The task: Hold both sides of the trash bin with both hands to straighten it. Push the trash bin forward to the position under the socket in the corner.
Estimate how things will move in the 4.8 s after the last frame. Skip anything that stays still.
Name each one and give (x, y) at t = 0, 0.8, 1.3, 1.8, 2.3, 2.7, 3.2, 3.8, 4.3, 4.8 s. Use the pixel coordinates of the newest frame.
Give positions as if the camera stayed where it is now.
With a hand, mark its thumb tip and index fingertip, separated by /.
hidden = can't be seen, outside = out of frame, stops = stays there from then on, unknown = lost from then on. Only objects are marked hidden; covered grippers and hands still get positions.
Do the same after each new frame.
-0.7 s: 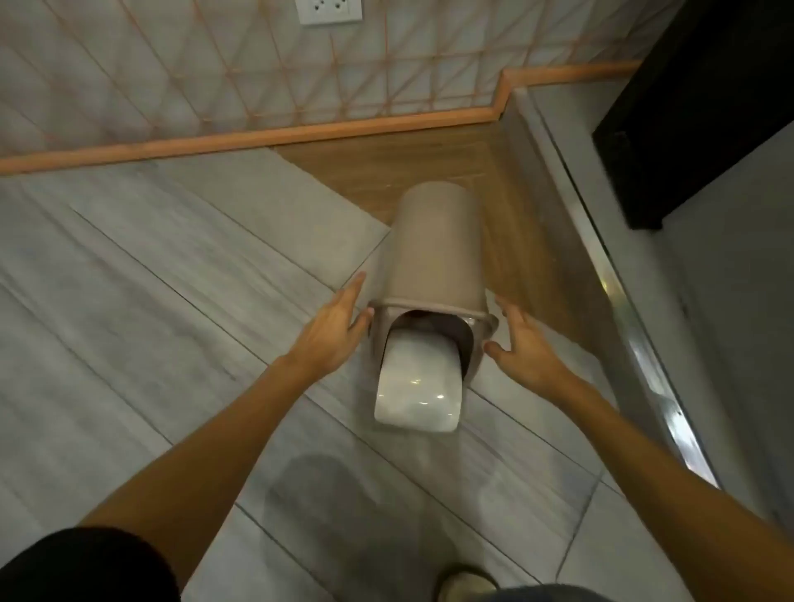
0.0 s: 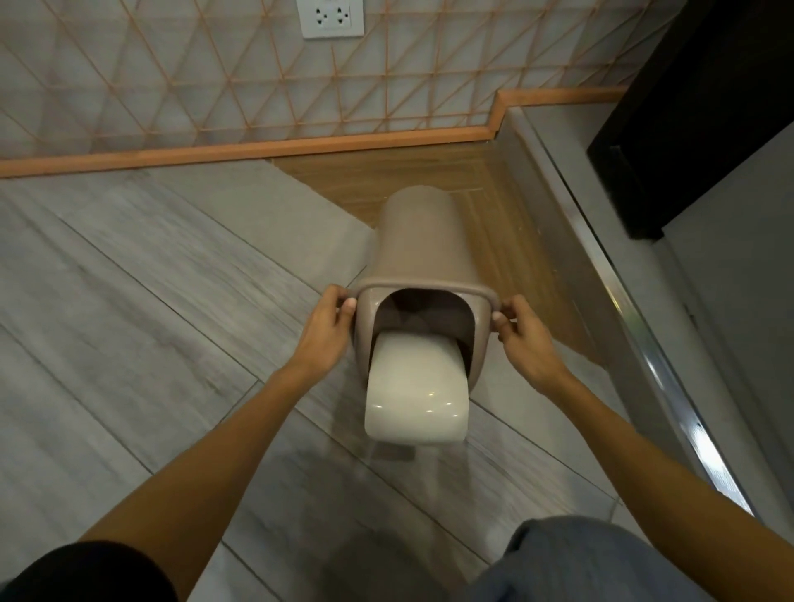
beige trash bin with white swing lid: (422, 310) (401, 262) (392, 243) (383, 233) (383, 227) (388, 225) (371, 200) (345, 133) (346, 113) (343, 105)
left hand: (352, 297)/(353, 300) (313, 195)/(319, 208) (303, 207)/(320, 217) (297, 199)/(306, 179) (307, 133)/(299, 154) (361, 178)/(331, 192) (339, 154)/(312, 173) (319, 74)/(300, 99) (326, 51)/(306, 77) (320, 42)/(301, 62)
right hand: (495, 312)/(491, 313) (481, 207)/(465, 219) (473, 206)/(455, 212) (461, 198)/(448, 181) (455, 151)/(445, 167) (429, 174)/(443, 171) (408, 147)/(423, 145) (375, 73)/(388, 85) (378, 52)/(386, 63) (376, 34)/(396, 33)

